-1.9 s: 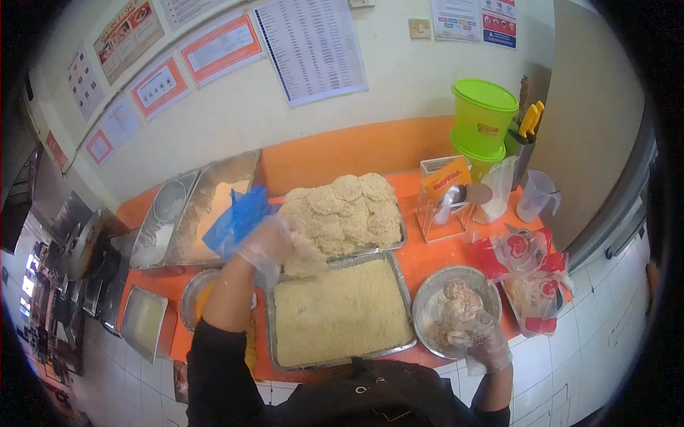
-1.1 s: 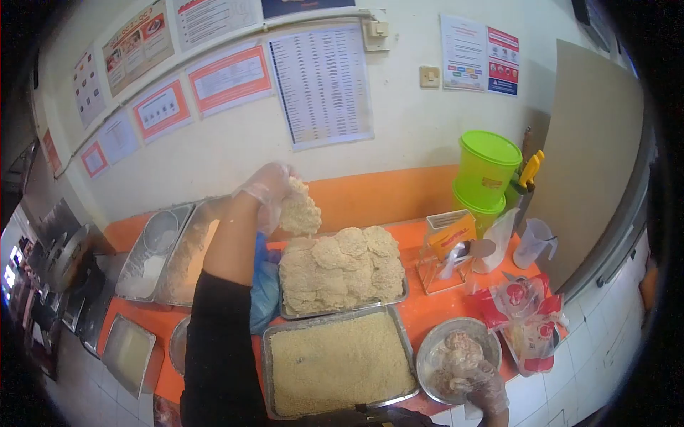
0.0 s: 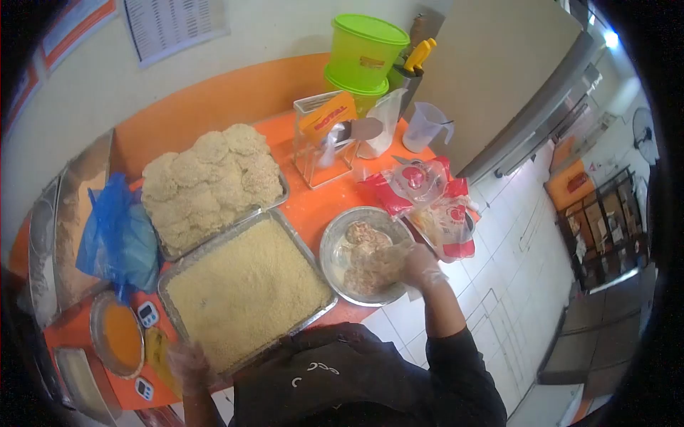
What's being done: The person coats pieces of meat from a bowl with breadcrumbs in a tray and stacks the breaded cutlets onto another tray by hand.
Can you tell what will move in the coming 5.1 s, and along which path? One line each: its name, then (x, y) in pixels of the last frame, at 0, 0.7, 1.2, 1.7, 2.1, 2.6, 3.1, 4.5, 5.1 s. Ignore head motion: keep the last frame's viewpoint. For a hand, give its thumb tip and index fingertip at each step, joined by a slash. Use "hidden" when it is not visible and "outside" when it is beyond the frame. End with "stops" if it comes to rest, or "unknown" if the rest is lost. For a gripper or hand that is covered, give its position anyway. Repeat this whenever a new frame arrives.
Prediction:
meat cutlet: (374, 269) (383, 252) (368, 262) (365, 252) (364, 259) (363, 261) (315, 257) (261, 300) (245, 296)
left hand: (193, 342)/(190, 347) (191, 364)/(191, 371) (190, 363)/(198, 374) (194, 364)/(192, 368) (194, 366)/(182, 361) (192, 365)/(186, 362) (188, 367)/(190, 371) (233, 298)/(228, 281) (258, 290)/(236, 264)
right hand: (393, 269)/(389, 259) (399, 245)/(400, 237) (352, 266)/(358, 261) (365, 259)/(357, 251) (364, 265)/(367, 258) (359, 269)/(363, 263) (319, 253)/(315, 246) (393, 301)/(387, 277) (397, 284)/(388, 267)

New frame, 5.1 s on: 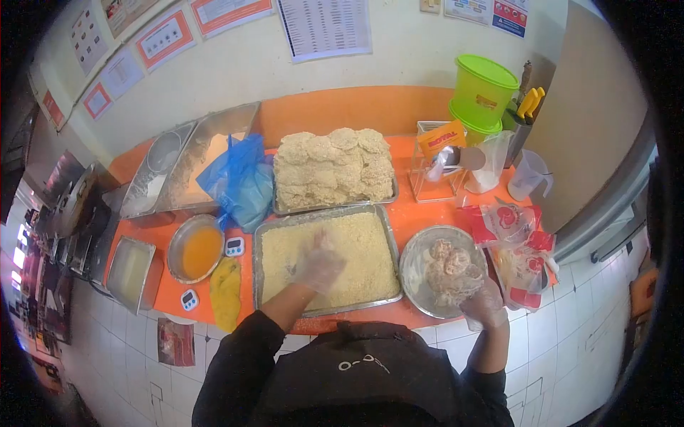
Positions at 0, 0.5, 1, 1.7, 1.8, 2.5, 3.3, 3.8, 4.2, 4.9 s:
meat cutlet: (326, 264) (338, 260) (330, 262) (312, 257) (318, 260) (319, 252) (321, 263) (331, 254) (325, 266) (323, 214)
left hand: (339, 261)/(332, 234) (358, 260)/(352, 233) (340, 244)/(332, 236) (335, 283)/(323, 245) (320, 287)/(305, 256) (328, 254)/(323, 232) (326, 262)/(325, 241) (352, 244)/(338, 220) (327, 244)/(320, 234) (328, 215)/(328, 202)

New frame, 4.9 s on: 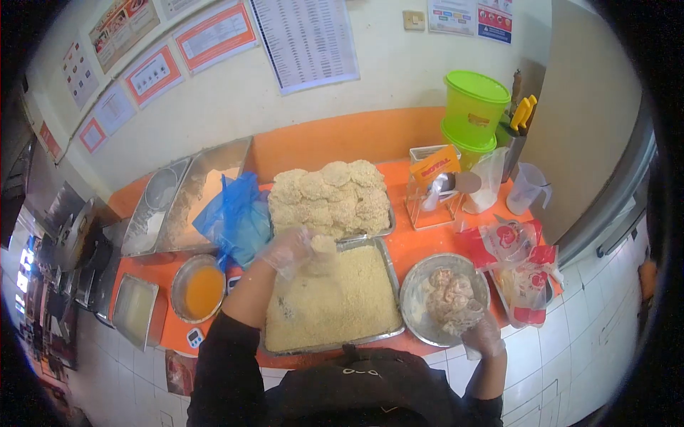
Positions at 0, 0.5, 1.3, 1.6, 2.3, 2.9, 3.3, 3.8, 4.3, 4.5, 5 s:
meat cutlet: (320, 255) (316, 190) stops
meat cutlet: hidden hidden hidden hidden hidden hidden hidden (429, 301) (454, 281) (448, 279) (428, 308)
left hand: (324, 256)/(324, 243) (323, 160)/(313, 149) (323, 240)/(328, 242) (402, 324)/(382, 331) (451, 333)/(459, 325) (447, 353)/(441, 347) (348, 317)/(353, 313) (248, 335)/(245, 339) (250, 332)/(253, 347) stops
right hand: (456, 324)/(455, 308) (455, 321)/(457, 309) (443, 298)/(442, 290) (441, 277)/(440, 266) (477, 261)/(460, 248) (477, 262)/(451, 254) (440, 282)/(450, 256) (427, 306)/(429, 293) (467, 273)/(460, 272) (458, 273)/(453, 266) (424, 314)/(422, 306)

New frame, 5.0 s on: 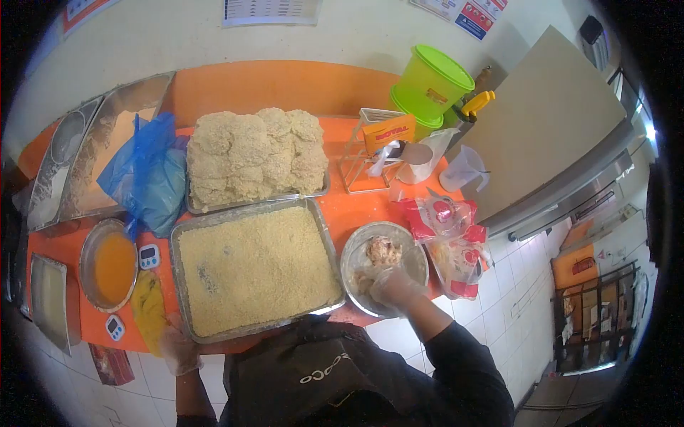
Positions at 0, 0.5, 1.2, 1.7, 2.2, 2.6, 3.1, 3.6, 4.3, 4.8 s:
meat cutlet: (373, 280) (392, 262) (370, 278) (383, 262) (375, 267) (373, 266) (312, 245) (254, 278) stops
left hand: (180, 317)/(182, 328) (177, 316)/(182, 330) (178, 317)/(185, 330) (180, 316)/(184, 331) (178, 314)/(187, 331) (178, 317)/(182, 334) (163, 320)/(163, 318) (171, 296)/(166, 285) (240, 297)/(219, 273) (237, 302)/(224, 276)
right hand: (367, 285)/(363, 277) (413, 256)/(408, 251) (371, 278)/(369, 267) (377, 263)/(375, 245) (375, 264)/(374, 254) (381, 273)/(376, 267) (337, 251)/(332, 245) (386, 287)/(382, 266) (404, 280)/(402, 261) (404, 292)/(406, 271)

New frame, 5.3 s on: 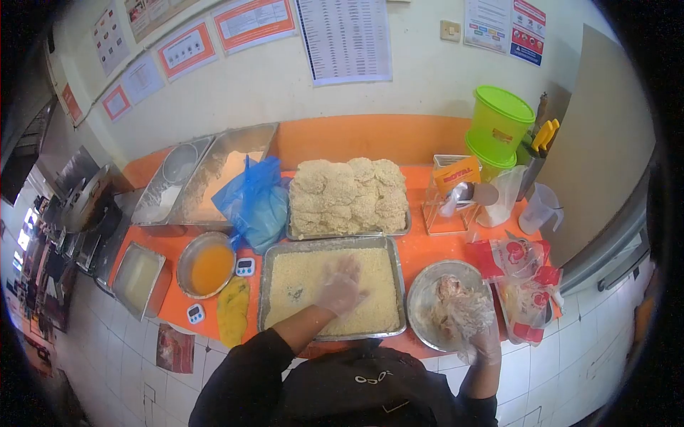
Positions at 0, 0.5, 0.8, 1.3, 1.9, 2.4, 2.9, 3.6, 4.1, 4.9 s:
meat cutlet: (341, 286) (338, 287) (338, 287) (327, 284) (332, 292) (334, 289) (333, 287) (333, 281) (333, 284) (338, 294)
left hand: (368, 292)/(356, 264) (358, 259)/(343, 232) (350, 264)/(346, 262) (354, 287)/(340, 270) (322, 295)/(319, 288) (344, 296)/(341, 269) (340, 290)/(346, 280) (327, 305)/(317, 283) (351, 279)/(348, 259) (348, 286)/(349, 270)
right hand: (458, 311)/(464, 292) (455, 308)/(464, 288) (456, 310)/(461, 295) (464, 314)/(468, 305) (452, 316)/(459, 300) (452, 319)/(459, 302) (456, 320)/(463, 305) (454, 320)/(459, 307) (453, 320)/(458, 303) (447, 324)/(454, 306)

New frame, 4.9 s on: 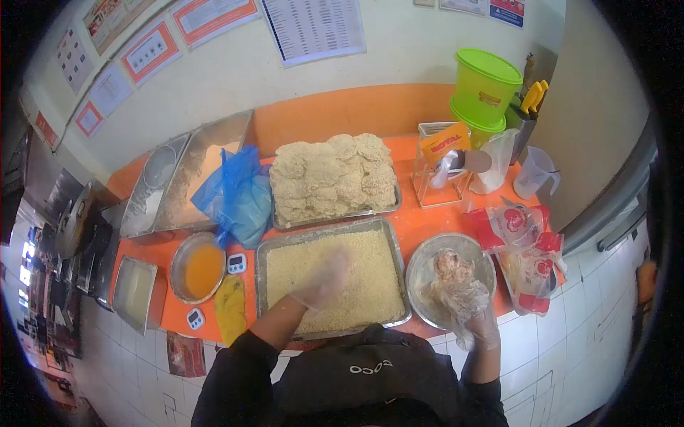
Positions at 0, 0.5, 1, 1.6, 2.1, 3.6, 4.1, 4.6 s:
meat cutlet: (333, 281) (336, 283) (335, 280) (346, 174) (349, 164) (345, 159) stops
raw meat piece: (449, 264) (449, 264) (449, 264) (449, 264) (449, 264) (445, 266) (444, 273) (446, 278)
left hand: (342, 272)/(342, 254) (356, 278)/(357, 258) (341, 270)/(335, 259) (356, 174)/(348, 162) (366, 153)/(353, 144) (248, 308)/(251, 321) stops
right hand: (450, 303)/(456, 284) (452, 299)/(456, 279) (453, 306)/(460, 284) (460, 306)/(464, 290) (466, 301)/(469, 291) (455, 274)/(453, 257) (455, 304)/(457, 297) (440, 283)/(443, 278)

